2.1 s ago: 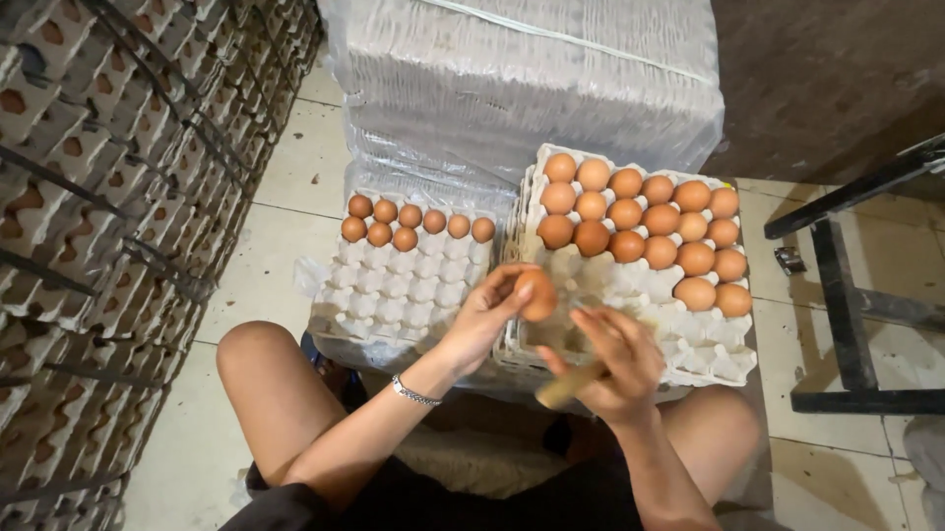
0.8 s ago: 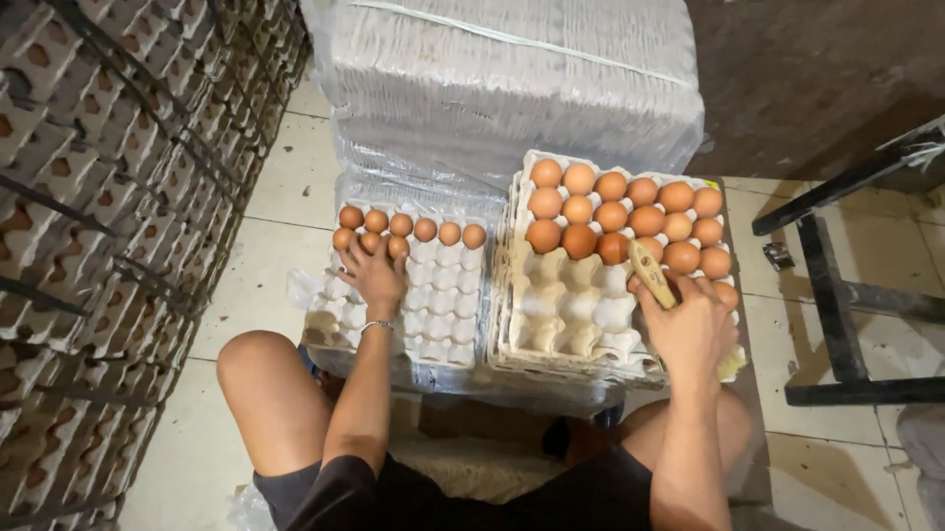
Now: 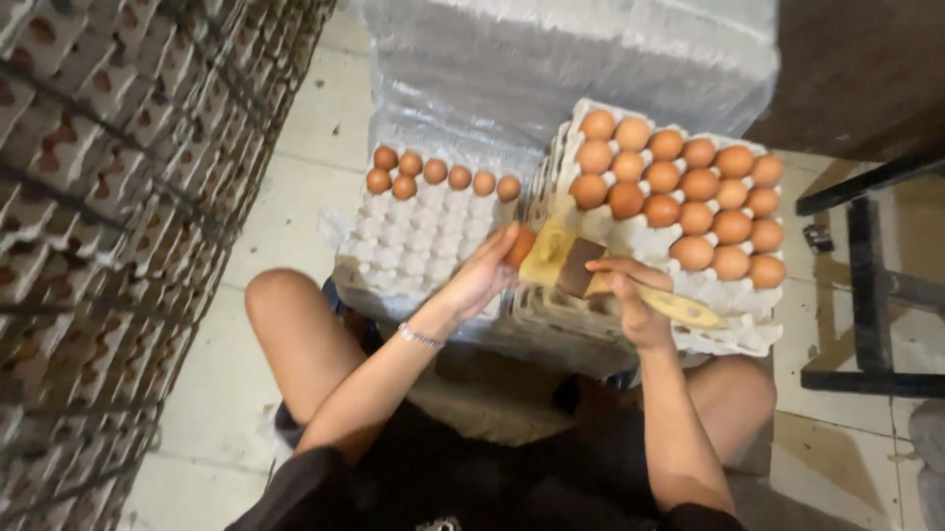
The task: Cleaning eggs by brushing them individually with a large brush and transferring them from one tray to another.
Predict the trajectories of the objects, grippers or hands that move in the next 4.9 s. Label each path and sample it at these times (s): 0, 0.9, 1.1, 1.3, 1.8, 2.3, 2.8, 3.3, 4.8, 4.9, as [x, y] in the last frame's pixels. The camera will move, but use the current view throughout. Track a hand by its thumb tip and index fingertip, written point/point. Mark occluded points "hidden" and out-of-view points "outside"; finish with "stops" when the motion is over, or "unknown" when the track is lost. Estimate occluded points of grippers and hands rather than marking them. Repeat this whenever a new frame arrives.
wide brush with wooden handle: [608, 279] [612, 289] [613, 293] [612, 290] [607, 275] [606, 284] [611, 268] [577, 255] [588, 274] [595, 254]
brown egg: [517, 245] [524, 239] [528, 244] [530, 243] [532, 238] [532, 240] [525, 235] [499, 213] [510, 219] [507, 223]
left hand: [520, 226]/[532, 216] [529, 228]/[535, 222] [522, 224]/[542, 221] [522, 227]/[541, 220] [520, 226]/[539, 219] [521, 228]/[540, 220] [517, 225]/[534, 215] [489, 207]/[503, 193] [501, 219]/[515, 204] [504, 220]/[518, 205]
right hand: [614, 271]/[592, 262] [599, 288]/[589, 284] [604, 280]/[595, 282] [597, 283]/[589, 286] [610, 267]/[594, 271] [600, 275]/[591, 283] [590, 259]/[585, 260] [565, 252]/[555, 242] [581, 259]/[570, 275] [596, 245]/[577, 251]

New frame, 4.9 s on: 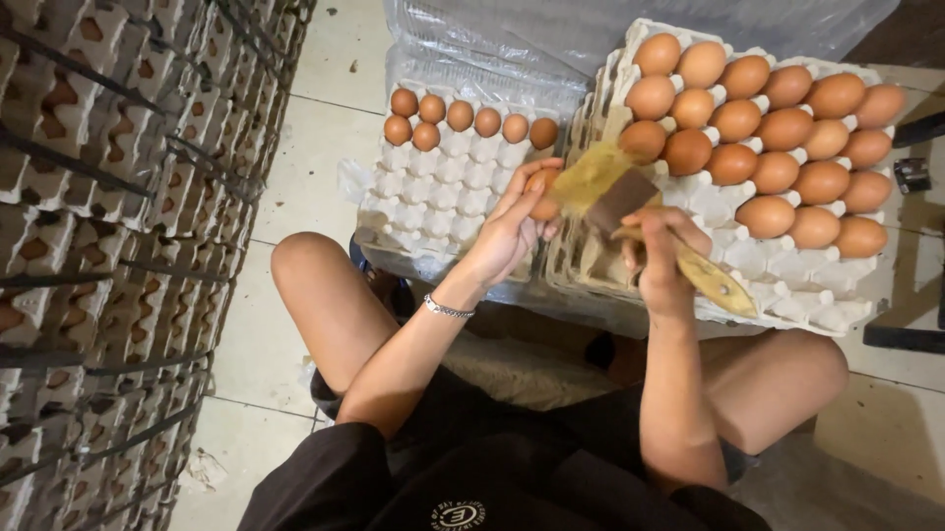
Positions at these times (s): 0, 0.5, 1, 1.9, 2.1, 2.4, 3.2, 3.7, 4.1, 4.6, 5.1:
wide brush with wooden handle: [650, 226] [639, 249] [655, 226] [653, 227] [658, 224] [642, 248] [655, 222] [646, 237] [654, 221] [647, 225] [653, 229]
right hand: [652, 215]/[627, 220] [635, 238]/[618, 253] [669, 216]/[639, 225] [662, 215]/[633, 227] [664, 214]/[635, 222] [643, 236]/[622, 253] [655, 212]/[626, 219] [646, 222]/[623, 235] [664, 210]/[632, 217] [641, 215]/[619, 227] [662, 216]/[629, 225]

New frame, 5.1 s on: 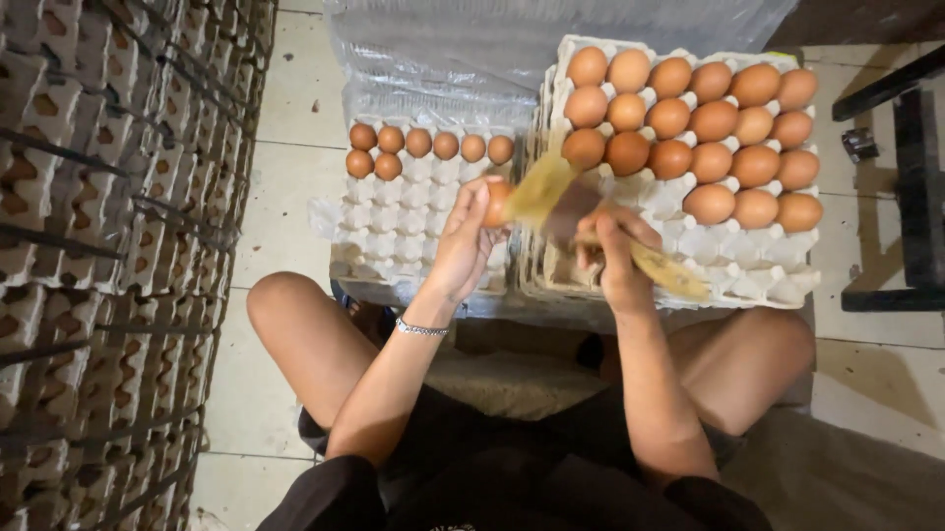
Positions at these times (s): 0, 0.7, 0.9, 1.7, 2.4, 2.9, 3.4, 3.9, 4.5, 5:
wide brush with wooden handle: [598, 230] [600, 226] [592, 237] [585, 249] [591, 245] [596, 228] [589, 230] [588, 249] [596, 225] [586, 243]
right hand: [603, 217]/[577, 229] [603, 214]/[577, 223] [593, 223]/[571, 234] [577, 239]/[564, 254] [589, 226]/[573, 244] [601, 214]/[579, 224] [584, 219]/[567, 230] [581, 236]/[570, 250] [597, 211]/[578, 223] [578, 229]/[564, 245]

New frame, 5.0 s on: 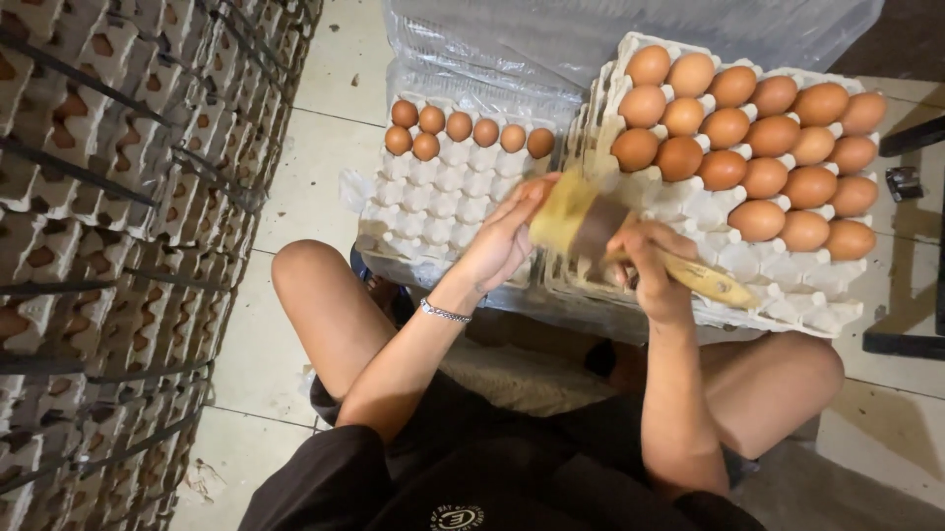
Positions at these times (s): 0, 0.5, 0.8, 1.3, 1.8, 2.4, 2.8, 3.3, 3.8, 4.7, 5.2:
left hand: [536, 188]/[555, 170] [520, 183]/[540, 171] [523, 185]/[547, 177] [521, 188]/[545, 180] [523, 184]/[547, 170] [523, 184]/[540, 169] [527, 190]/[535, 171] [532, 192]/[543, 176] stops
right hand: [627, 229]/[608, 245] [621, 236]/[608, 254] [641, 219]/[618, 231] [627, 222]/[611, 236] [615, 241]/[605, 255] [621, 233]/[605, 246] [626, 227]/[608, 238] [616, 239]/[605, 253] [629, 231]/[612, 241] [642, 226]/[620, 238] [635, 217]/[616, 226]

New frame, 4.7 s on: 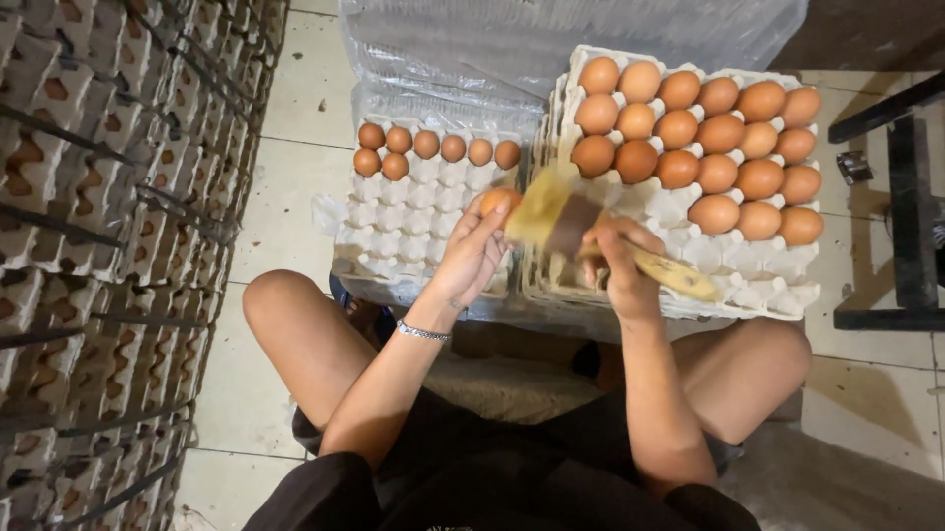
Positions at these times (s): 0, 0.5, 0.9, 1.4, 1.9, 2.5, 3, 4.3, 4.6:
right hand: [603, 229]/[585, 242] [596, 221]/[579, 230] [599, 225]/[582, 236] [601, 223]/[582, 233] [580, 246]/[572, 260] [584, 237]/[572, 245] [585, 243]/[576, 254] [586, 239]/[576, 252] [595, 230]/[581, 243]

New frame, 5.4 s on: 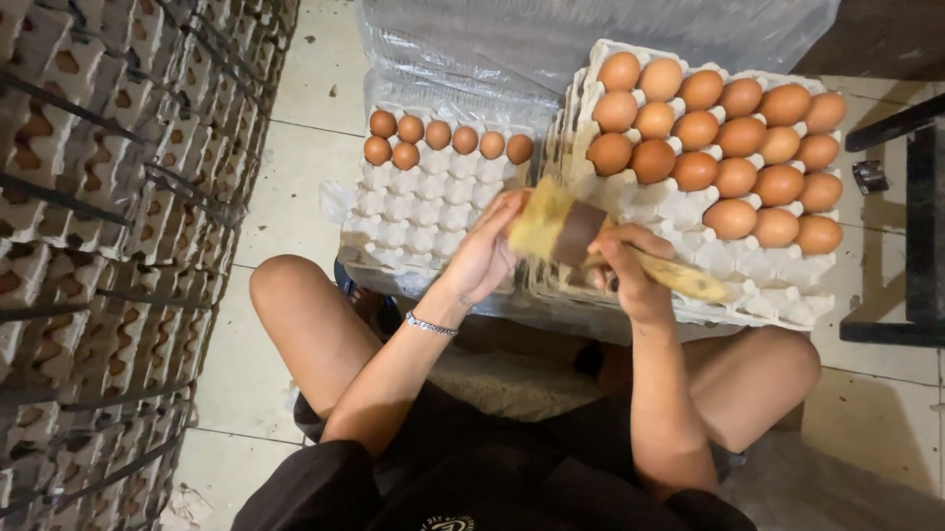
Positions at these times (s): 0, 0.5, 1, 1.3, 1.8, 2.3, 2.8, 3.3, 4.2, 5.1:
left hand: [512, 199]/[529, 188] [509, 198]/[518, 186] [511, 202]/[507, 189] [511, 197]/[524, 176] [500, 191]/[528, 178] [503, 194]/[525, 183] [501, 193]/[513, 183] [500, 194]/[507, 189] [513, 197]/[530, 185] [512, 190]/[532, 181]
right hand: [600, 239]/[588, 249] [621, 226]/[600, 231] [594, 237]/[584, 246] [597, 243]/[588, 253] [606, 228]/[593, 234] [597, 230]/[586, 239] [580, 250]/[578, 254] [598, 244]/[588, 250] [596, 237]/[586, 248] [600, 234]/[588, 240]

